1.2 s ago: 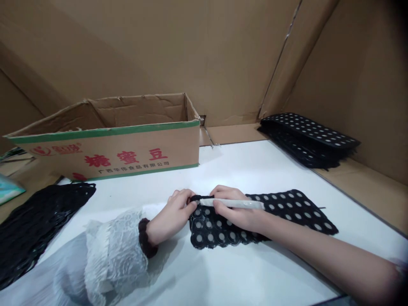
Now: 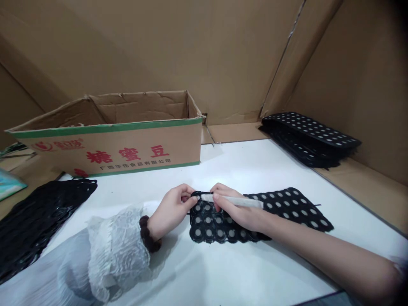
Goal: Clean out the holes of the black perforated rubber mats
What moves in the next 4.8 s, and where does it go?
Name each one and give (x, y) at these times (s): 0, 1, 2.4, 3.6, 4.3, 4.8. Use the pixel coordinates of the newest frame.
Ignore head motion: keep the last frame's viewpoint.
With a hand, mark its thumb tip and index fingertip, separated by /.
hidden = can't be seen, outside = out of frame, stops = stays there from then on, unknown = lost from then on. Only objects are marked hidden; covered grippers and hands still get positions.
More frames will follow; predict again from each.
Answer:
white pen-shaped craft knife: (231, 201) (225, 195) (218, 205) (227, 206) (239, 192) (202, 193)
black perforated rubber mat: (258, 216) (255, 208) stops
left hand: (197, 198)/(198, 198) (196, 193)/(197, 195) (196, 201)/(191, 208) (193, 205)/(192, 213) (193, 192)/(191, 181) (184, 184)/(182, 182)
right hand: (215, 194)/(219, 211) (211, 190)/(216, 201) (207, 198)/(210, 207) (211, 201)/(218, 219) (226, 184)/(221, 200) (225, 183)/(210, 185)

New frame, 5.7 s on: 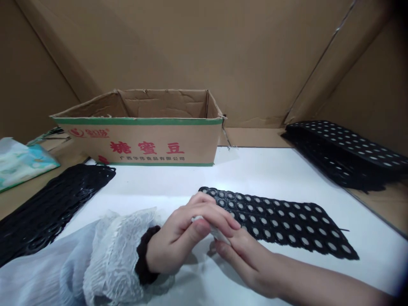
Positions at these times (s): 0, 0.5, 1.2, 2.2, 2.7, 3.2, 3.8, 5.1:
white pen-shaped craft knife: (212, 230) (209, 231) (248, 170) (229, 190) (226, 190) (223, 190) (225, 190) (225, 195)
black perforated rubber mat: (274, 221) (274, 221) (264, 218) (269, 220) (268, 220) (269, 219) (267, 219) (264, 217)
left hand: (211, 222)/(236, 238) (208, 217)/(232, 240) (207, 200)/(207, 194) (197, 212)/(209, 208) (204, 217)/(205, 203) (204, 210)/(205, 207) (201, 206)/(199, 208) (197, 216)/(193, 216)
right hand: (219, 245)/(209, 258) (214, 252)/(203, 264) (267, 165)/(257, 171) (221, 187)/(220, 193) (219, 190)/(219, 190) (218, 191)/(219, 191) (220, 191)/(221, 189) (219, 197)/(223, 195)

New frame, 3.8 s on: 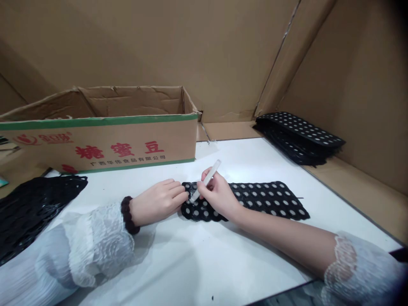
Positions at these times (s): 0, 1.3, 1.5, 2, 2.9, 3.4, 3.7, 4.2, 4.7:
white pen-shaped craft knife: (205, 181) (206, 186) (209, 183) (205, 192) (202, 192) (211, 187) (210, 189) (209, 191) (213, 185)
left hand: (184, 200)/(183, 203) (181, 210)/(177, 211) (183, 219)/(175, 218) (182, 219)/(174, 223) (179, 209)/(175, 215) (192, 222)/(182, 222) (192, 216)/(185, 221) (191, 217)/(186, 225) (190, 219)/(186, 215)
right hand: (200, 183)/(202, 181) (200, 189)/(204, 186) (203, 186)/(207, 183) (200, 195)/(202, 192) (198, 196)/(201, 194) (206, 191)/(209, 188) (207, 192)/(208, 187) (206, 196)/(207, 190) (207, 188)/(210, 184)

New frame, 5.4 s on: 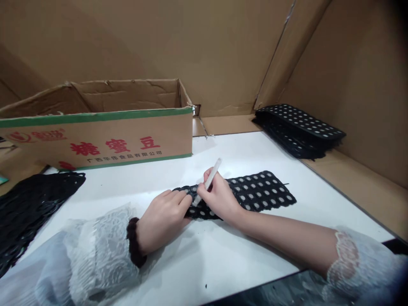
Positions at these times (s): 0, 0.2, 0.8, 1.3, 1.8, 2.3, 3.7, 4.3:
white pen-shaped craft knife: (207, 182) (206, 182) (204, 184) (210, 181) (215, 190) (218, 189) (214, 189) (208, 198)
left hand: (188, 212)/(185, 211) (186, 210)/(185, 212) (183, 208)/(183, 208) (182, 197)/(186, 190) (183, 193)/(187, 194) (183, 191)/(184, 196) (185, 197)/(182, 192) (189, 195)/(187, 192)
right hand: (203, 184)/(205, 181) (203, 186)/(204, 182) (200, 190)/(201, 186) (198, 185)/(204, 186) (198, 188)/(203, 196) (201, 184)/(200, 192) (199, 187)/(203, 194) (195, 190)/(196, 194)

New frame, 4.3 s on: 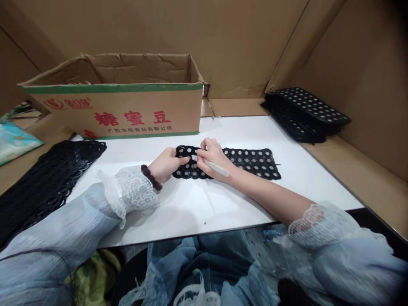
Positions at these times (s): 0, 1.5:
white pen-shaped craft knife: (210, 165) (217, 159)
left hand: (195, 160)/(193, 159) (185, 175)/(196, 163)

